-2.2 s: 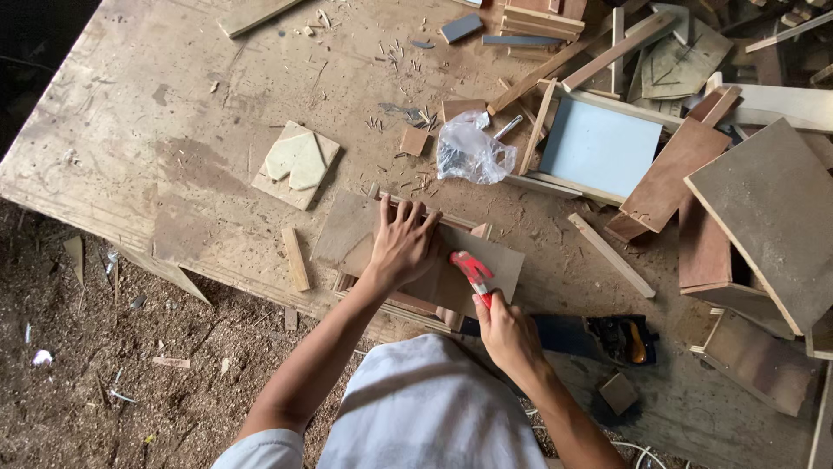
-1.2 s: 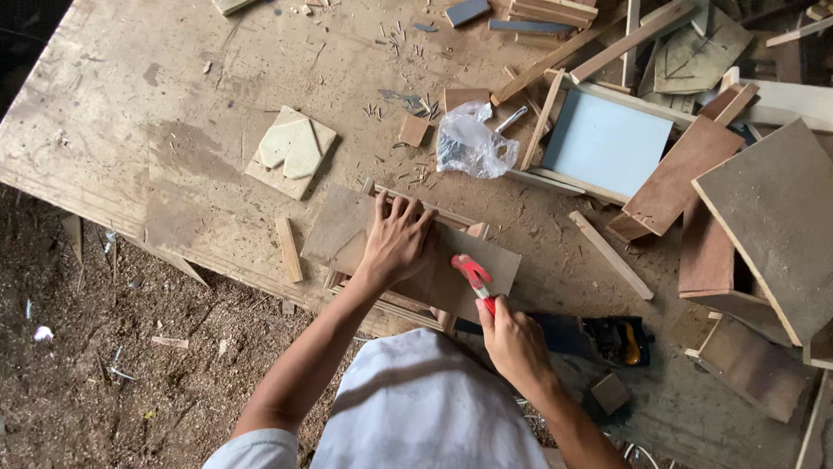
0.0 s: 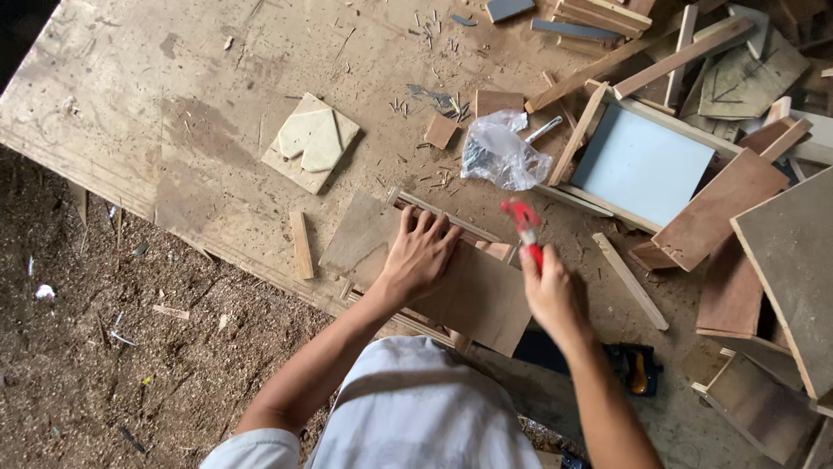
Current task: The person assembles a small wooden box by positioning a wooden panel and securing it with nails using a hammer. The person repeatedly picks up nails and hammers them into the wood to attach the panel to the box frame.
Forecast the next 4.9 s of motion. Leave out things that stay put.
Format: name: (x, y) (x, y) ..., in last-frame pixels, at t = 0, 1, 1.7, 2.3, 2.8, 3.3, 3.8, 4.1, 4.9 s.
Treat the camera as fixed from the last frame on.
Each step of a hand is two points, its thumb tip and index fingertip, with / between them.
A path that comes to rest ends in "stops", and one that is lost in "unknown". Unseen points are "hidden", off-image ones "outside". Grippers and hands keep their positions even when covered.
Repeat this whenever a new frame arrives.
red claw hammer: (530, 238) (442, 159) (459, 169) stops
thin rectangular plywood panel: (433, 274) (447, 264) (442, 260) (428, 248) (428, 256) (431, 243) (434, 247) (431, 262) (428, 258)
left hand: (454, 251)/(458, 224) (466, 240)/(468, 215) (475, 238)/(464, 219) (409, 214)/(412, 190) (378, 202)/(392, 192) (391, 196)/(404, 192) (388, 200)/(404, 197) (359, 209)/(370, 191) (371, 211)/(378, 199)
right hand: (528, 254)/(533, 269) (450, 182)/(454, 175) (420, 148)/(421, 148) (448, 219)/(440, 210) (456, 202)/(444, 191) (471, 128)/(469, 120) (463, 124)/(466, 125) (422, 218)/(418, 211) (458, 125)/(453, 118)

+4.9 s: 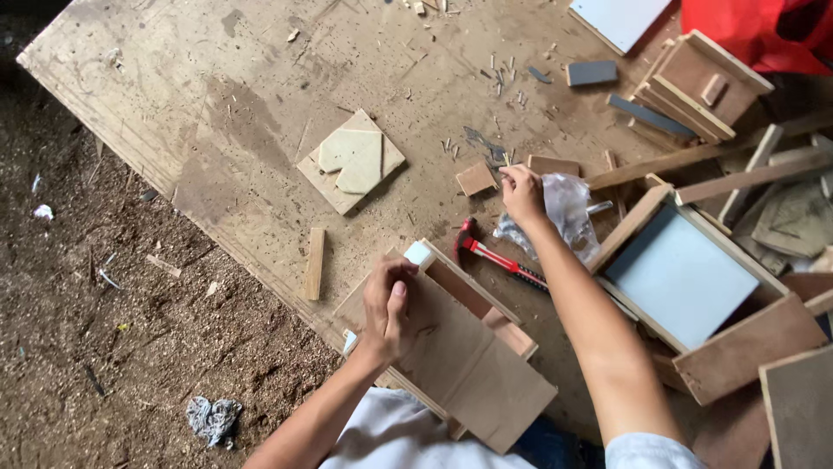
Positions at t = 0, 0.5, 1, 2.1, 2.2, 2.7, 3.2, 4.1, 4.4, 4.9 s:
red claw hammer: (500, 259) (500, 259) (500, 259) (500, 259) (500, 259) (500, 259) (502, 241) (591, 295) (629, 390) (591, 438)
thin rectangular plywood panel: (445, 352) (449, 336) (423, 366) (420, 368) (427, 361) (439, 340) (454, 336) (456, 329) (456, 332) (440, 328)
small metal nail: hidden hidden (470, 270) (488, 364) (506, 372) (524, 381) (508, 354) (518, 337) (516, 336) (511, 337)
left hand: (399, 287)/(409, 269) (408, 279)/(419, 261) (376, 280)/(394, 267) (472, 388)/(486, 380) (493, 397)/(512, 389) (515, 388)/(522, 381) (503, 358)/(508, 352) (514, 343)/(516, 337) (510, 344)/(512, 336) (506, 345)/(507, 337)
right hand: (505, 178)/(502, 170) (506, 183)/(513, 173) (472, 278)/(472, 276) (497, 362)/(496, 351) (508, 371)/(506, 359) (527, 383)/(536, 368) (531, 275)/(535, 260) (560, 318)/(563, 325) (589, 395)/(596, 379) (554, 428)/(553, 410)

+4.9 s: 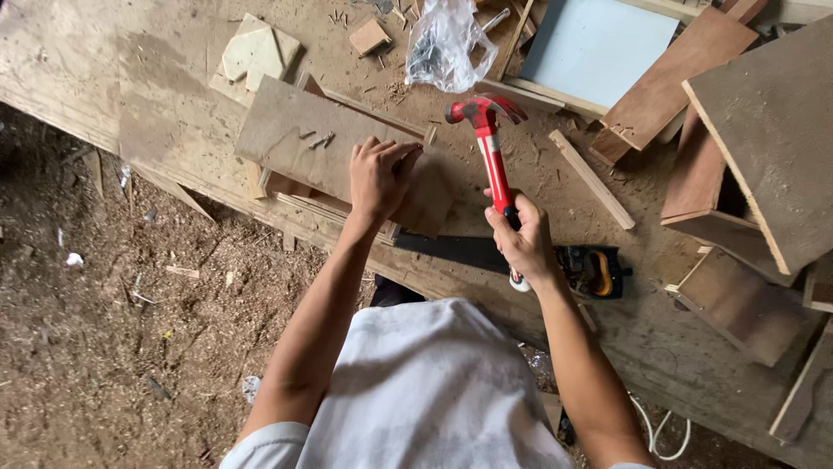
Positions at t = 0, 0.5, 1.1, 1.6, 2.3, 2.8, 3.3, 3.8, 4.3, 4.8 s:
red claw hammer: (496, 176) (515, 192) (519, 185) (516, 182) (500, 198) (485, 239) (485, 239) (485, 239) (507, 207) (550, 188)
thin rectangular plywood panel: (345, 156) (342, 160) (349, 157) (351, 157) (354, 161) (311, 175) (311, 166) (387, 159) stops
small wooden box frame: (344, 163) (344, 163) (344, 163) (344, 163) (344, 163) (344, 163) (311, 178) (383, 173) (392, 166) (392, 166)
left hand: (416, 154)/(417, 149) (415, 152)/(414, 147) (414, 153)/(415, 147) (416, 152)/(416, 147) (417, 154)/(418, 146) (319, 188)/(318, 185) (336, 197)/(337, 195) (449, 154)/(450, 147) (460, 148)/(462, 139) (456, 147)/(459, 140)
right hand: (487, 211)/(485, 199) (501, 222)/(495, 205) (496, 209)/(493, 204) (499, 202)/(490, 193) (478, 196)/(481, 189) (380, 232)/(387, 226) (379, 222)/(392, 218) (484, 186)/(474, 184) (482, 213)/(500, 205) (514, 198)/(513, 181)

